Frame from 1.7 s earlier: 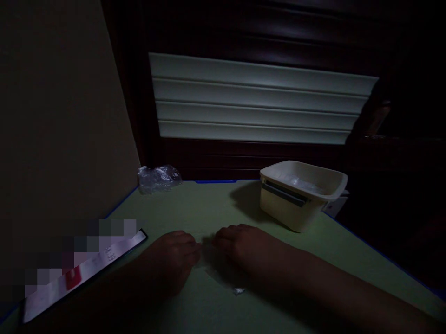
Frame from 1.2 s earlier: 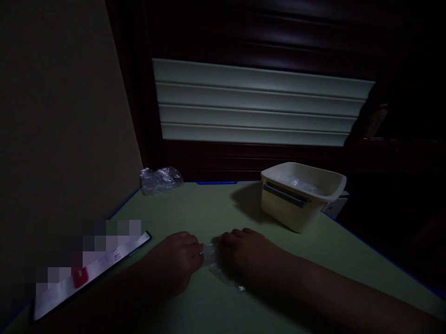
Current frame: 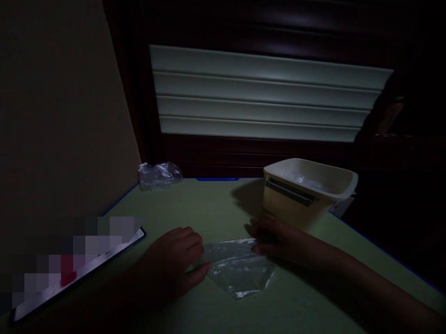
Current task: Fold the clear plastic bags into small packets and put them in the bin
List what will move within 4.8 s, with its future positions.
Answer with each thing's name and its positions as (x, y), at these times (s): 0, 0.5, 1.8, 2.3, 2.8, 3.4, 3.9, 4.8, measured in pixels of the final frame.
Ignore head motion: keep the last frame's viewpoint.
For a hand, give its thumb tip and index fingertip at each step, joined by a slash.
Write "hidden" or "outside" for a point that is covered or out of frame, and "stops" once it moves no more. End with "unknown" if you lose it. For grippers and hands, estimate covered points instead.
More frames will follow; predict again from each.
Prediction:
clear plastic bag: (237, 264) (231, 265) (229, 255) (231, 253) (233, 255) (234, 249) (232, 251) (228, 262)
left hand: (206, 260)/(202, 262) (204, 261)/(211, 234) (202, 260)/(208, 249) (195, 256)/(208, 263) (186, 285)/(203, 283) (200, 290)/(214, 275) (205, 292)/(214, 281) (199, 284)/(229, 282)
right hand: (256, 249)/(255, 241) (256, 247)/(255, 251) (249, 247)/(248, 244) (264, 241)/(257, 247) (267, 241)/(266, 250) (223, 312)/(214, 254) (273, 265)/(262, 236) (241, 275)/(233, 279)

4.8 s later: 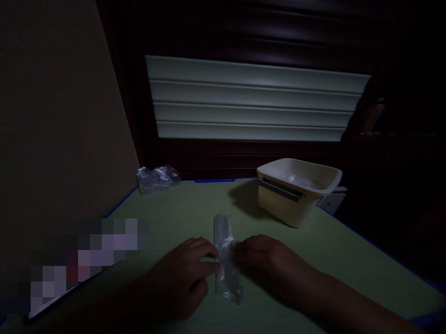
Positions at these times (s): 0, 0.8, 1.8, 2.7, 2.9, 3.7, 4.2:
clear plastic bag: (226, 257) (223, 245) (222, 245) (220, 243) (221, 244) (220, 243) (224, 243)
left hand: (199, 278)/(227, 275) (213, 261)/(219, 265) (212, 257)/(213, 263) (216, 260)/(221, 262) (213, 262)/(223, 258) (213, 257)/(221, 260) (211, 251)/(218, 250)
right hand: (238, 267)/(231, 272) (238, 274)/(229, 264) (231, 260)/(235, 250) (236, 262)/(218, 249) (238, 268)/(219, 247) (238, 262)/(222, 255) (234, 250)/(237, 261)

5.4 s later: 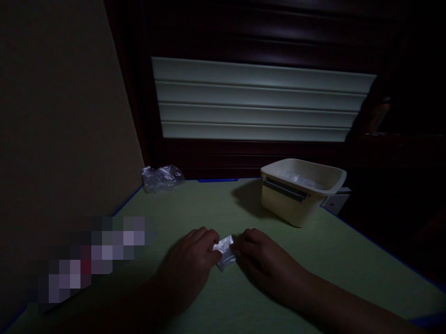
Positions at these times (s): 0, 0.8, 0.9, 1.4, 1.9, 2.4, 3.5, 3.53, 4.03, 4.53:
clear plastic bag: (225, 251) (230, 260) (228, 260) (224, 260) (225, 245) (237, 235) (279, 177) (278, 175) hidden hidden
left hand: (213, 251)/(216, 260) (218, 252)/(219, 248) (217, 252)/(218, 251) (221, 246)/(221, 252) (220, 242)/(221, 245) (212, 247)/(221, 245) (206, 250)/(218, 244) (206, 250)/(218, 244) (206, 253)/(216, 246) (205, 246)/(208, 241)
right hand: (238, 253)/(232, 259) (242, 252)/(239, 258) (241, 252)/(238, 258) (231, 258)/(229, 255) (233, 243)/(235, 245) (245, 229)/(242, 236) (279, 176)/(277, 173) (277, 173)/(275, 170) (220, 211)/(213, 203) (222, 226)/(218, 217)

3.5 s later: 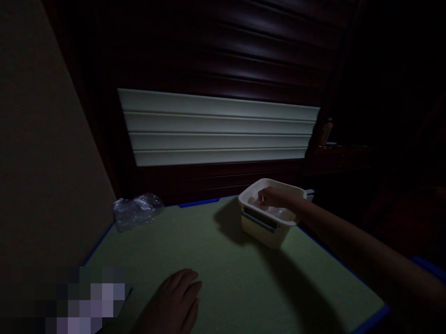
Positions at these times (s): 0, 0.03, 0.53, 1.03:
left hand: (192, 299)/(205, 288) (192, 299)/(204, 288) (193, 303)/(202, 292) (191, 294)/(194, 285)
right hand: (256, 200)/(254, 195) (254, 198)/(253, 193) (204, 252)/(196, 243) (207, 263)/(202, 252)

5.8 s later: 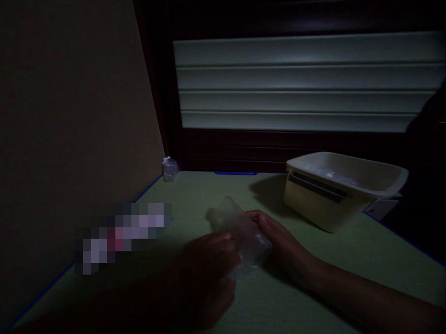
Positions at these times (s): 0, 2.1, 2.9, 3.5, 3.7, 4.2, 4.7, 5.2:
clear plastic bag: (240, 237) (238, 274) (251, 241) (247, 257) (249, 258) (245, 247) (240, 244) (239, 242)
left hand: (230, 287)/(245, 269) (223, 230)/(225, 238) unknown
right hand: (257, 215)/(245, 221) (243, 227)/(245, 224) (267, 198)/(270, 189) (241, 283)/(231, 233) (260, 274)/(249, 231) outside/(248, 299) (252, 289)/(247, 298) (249, 293)/(243, 274)

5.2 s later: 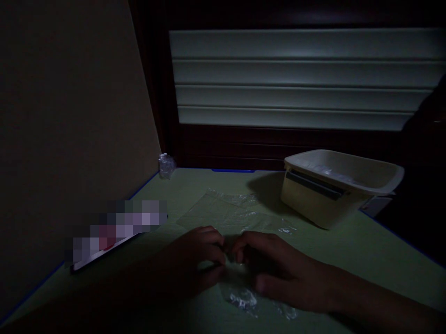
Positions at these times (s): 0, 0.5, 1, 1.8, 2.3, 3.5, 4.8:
clear plastic bag: (236, 239) (234, 238) (236, 240) (238, 240) (243, 239) (250, 238) (251, 236)
left hand: (224, 269)/(227, 277) (225, 264)/(229, 267) (225, 259)/(229, 264) (221, 267)/(222, 264) (217, 259)/(222, 246) (223, 268)/(220, 273) (221, 254)/(225, 254)
right hand: (245, 292)/(239, 271) (242, 266)/(241, 262) (247, 243)/(240, 231) (251, 246)/(238, 231) (257, 254)/(256, 256) (247, 299)/(247, 298) (251, 253)/(236, 254)

